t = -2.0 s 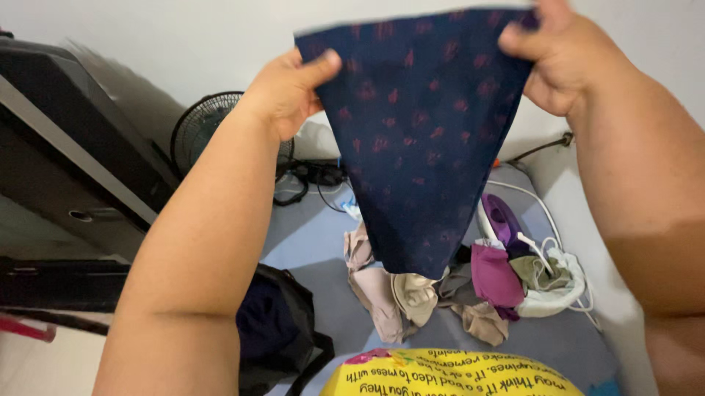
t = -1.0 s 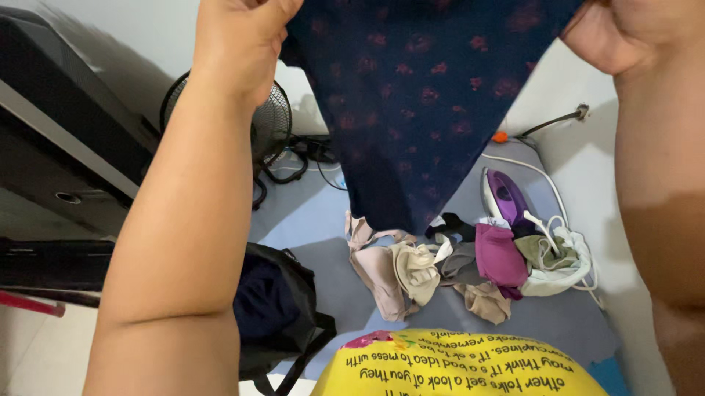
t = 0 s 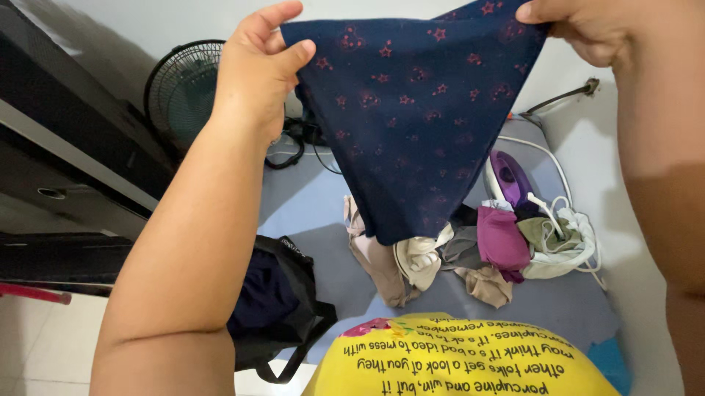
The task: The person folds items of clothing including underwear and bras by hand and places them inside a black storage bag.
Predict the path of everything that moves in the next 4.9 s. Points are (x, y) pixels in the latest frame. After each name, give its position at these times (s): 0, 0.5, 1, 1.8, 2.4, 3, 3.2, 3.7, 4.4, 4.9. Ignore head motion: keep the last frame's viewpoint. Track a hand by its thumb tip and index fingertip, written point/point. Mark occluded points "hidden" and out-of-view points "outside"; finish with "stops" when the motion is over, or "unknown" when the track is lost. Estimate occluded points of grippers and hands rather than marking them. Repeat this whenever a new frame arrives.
navy patterned shorts: (413, 116) (402, 81) (405, 240) (401, 231) (391, 206) (391, 204) (390, 205) (390, 204) (401, 201) (278, 234)
right hand: (527, 17)/(522, 1) (515, 75)/(513, 65) (491, 297)/(467, 282) (480, 275)/(481, 264) (431, 196)/(434, 198) (434, 212)/(453, 188) (426, 220)/(448, 208) (433, 213)/(424, 226) (437, 216)/(426, 209) (335, 241)/(316, 227)

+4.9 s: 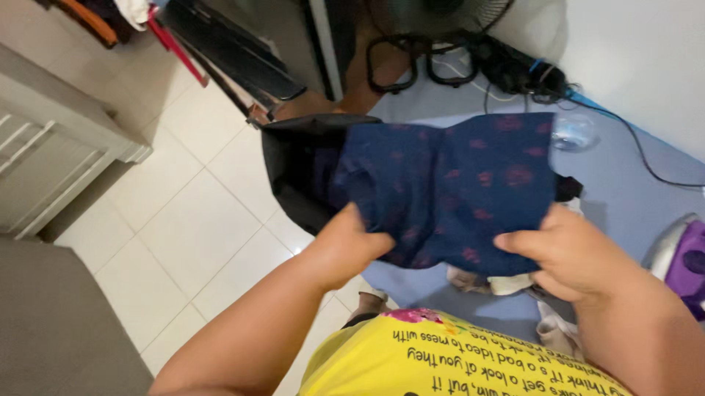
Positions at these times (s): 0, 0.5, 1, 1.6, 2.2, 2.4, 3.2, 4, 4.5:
navy patterned shorts: (446, 192) (341, 195) (341, 187) (343, 188) (359, 182) (356, 175) (359, 188) (373, 204) (353, 209)
black storage bag: (308, 171) (308, 171) (308, 171) (341, 200) (354, 196) (350, 199) (357, 204) (344, 206) (350, 210)
left hand: (391, 241)/(395, 193) (317, 215)/(311, 163) (317, 222)/(305, 180) (293, 202)/(301, 189) (290, 207)/(294, 222) (284, 203)/(289, 215) (349, 218)/(365, 204) (369, 222)/(375, 181) (278, 177)/(269, 181)
right hand: (500, 241)/(485, 211) (381, 211)/(368, 195) (384, 208)/(399, 161) (312, 239)/(322, 172) (326, 226)/(315, 193) (338, 231)/(315, 217) (410, 171)/(430, 166) (406, 161)/(417, 158) (318, 204)/(304, 176)

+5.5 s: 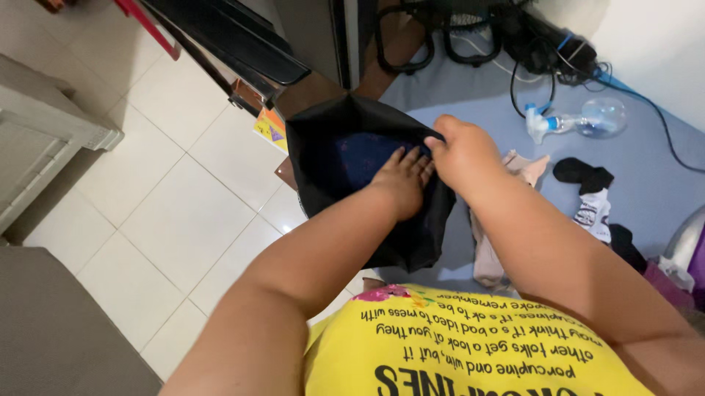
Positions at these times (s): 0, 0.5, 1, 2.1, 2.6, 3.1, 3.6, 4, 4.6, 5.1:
navy patterned shorts: (366, 163) (377, 173) (374, 191) stops
black storage bag: (369, 178) (371, 182) (368, 178) (375, 182) (377, 182) (381, 189) (371, 183) (376, 176) (371, 166) (384, 168)
left hand: (418, 193)/(434, 165) (411, 215)/(423, 192) (301, 175)/(300, 190) (286, 150)/(291, 163) (331, 134)/(327, 137) (328, 154)/(324, 158) (299, 122)/(304, 122) (293, 145)/(297, 152) (303, 184)/(323, 177) (280, 181)/(309, 176)
right hand: (429, 141)/(441, 134) (417, 139)/(428, 134) (447, 160)/(445, 169) (438, 106)/(442, 112) (390, 130)/(397, 120) (402, 138)/(409, 131) (420, 102)/(421, 103) (448, 118)/(436, 127) (437, 176)/(427, 170) (471, 148)/(448, 145)

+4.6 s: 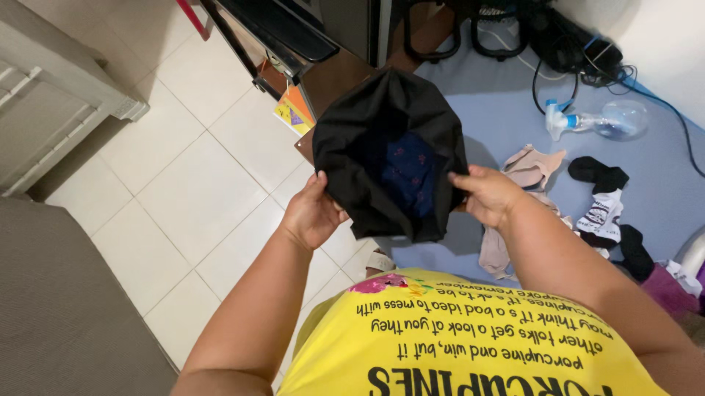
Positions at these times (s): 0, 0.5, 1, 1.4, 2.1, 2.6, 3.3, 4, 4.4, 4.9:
navy patterned shorts: (405, 173) (405, 173) (405, 173) (405, 173) (405, 173) (405, 173) (405, 173) (445, 125) (455, 136) (488, 163)
black storage bag: (388, 156) (402, 159) (410, 159) (397, 139) (395, 153) (396, 135) (422, 139) (446, 148) (448, 153) (416, 149)
left hand: (319, 168)/(338, 163) (295, 163)/(325, 161) (354, 151)/(326, 123) (302, 118)/(296, 77) (332, 164)/(294, 178) (300, 123)/(295, 154) (327, 128)/(311, 147) (334, 142)/(366, 93) (344, 139)/(371, 88) (349, 113)/(355, 72)
right hand: (455, 172)/(444, 165) (493, 145)/(469, 141) (453, 110)/(467, 101) (459, 65)/(469, 60) (496, 153)/(511, 165) (489, 138)/(512, 166) (510, 161)/(531, 181) (398, 169)/(379, 160) (371, 163)/(363, 154) (638, 171)/(634, 164)

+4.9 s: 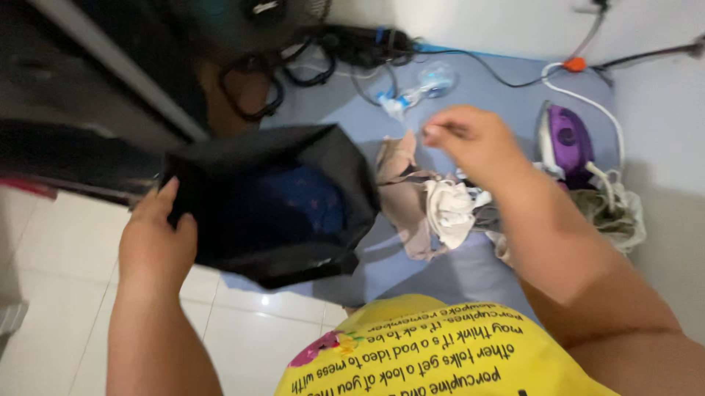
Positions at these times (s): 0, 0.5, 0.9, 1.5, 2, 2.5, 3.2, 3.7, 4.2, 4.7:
black storage bag: (270, 207) (242, 199) stops
purple bra: (545, 197) (545, 197) (545, 192) (615, 144) (691, 176) (631, 194) (571, 217) (562, 232) (577, 236) (580, 224)
left hand: (183, 216)/(168, 179) (359, 181)/(353, 147) (439, 224)/(436, 203) (426, 218)/(426, 205) (470, 142)/(467, 122) (485, 197)/(507, 146) (492, 218)/(497, 168) (481, 185)/(493, 190) (492, 193)/(501, 198) (502, 221)/(503, 196)
right hand: (429, 135)/(426, 131) (551, 199)/(560, 192) (492, 223)/(532, 185) (593, 157)/(599, 133) (581, 201)/(585, 168) (550, 204)/(551, 179) (524, 220)/(531, 159) (534, 211)/(544, 200) (532, 188)/(543, 184) (532, 169)/(544, 160)

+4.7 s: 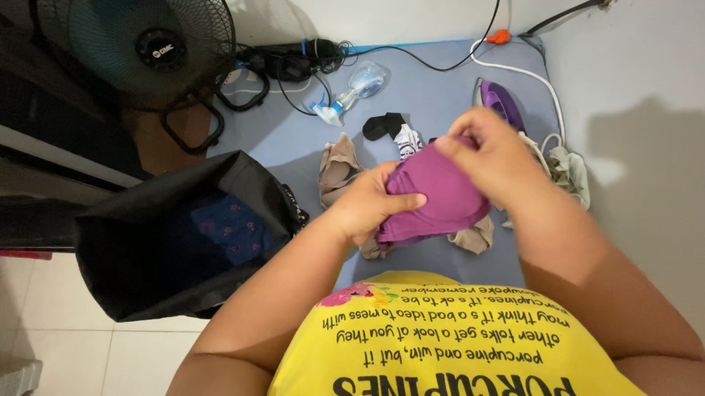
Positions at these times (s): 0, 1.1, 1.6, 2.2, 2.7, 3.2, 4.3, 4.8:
black storage bag: (185, 235) (185, 235) (185, 235) (185, 235) (185, 235) (185, 235) (228, 220) (227, 223)
purple bra: (432, 195) (641, 110) (630, 200) (598, 244) (566, 229) (566, 229) hidden hidden
cream bra: (402, 189) (402, 189) (402, 189) (402, 189) (395, 178) (405, 154) (183, 265) (184, 275)
left hand: (424, 199)/(426, 175) (378, 173)/(386, 171) (371, 173)/(375, 174) (350, 188)/(348, 186) (354, 196)/(354, 197) (357, 190)/(360, 193) (147, 287)/(122, 247) (149, 295)/(124, 252)
right hand: (443, 144)/(456, 133) (702, 100)/(674, 78) (660, 197)/(654, 186) (546, 204)/(566, 191) (392, 244)/(375, 214) (413, 169)/(407, 159) (228, 240)/(211, 238) (221, 254)/(187, 237)

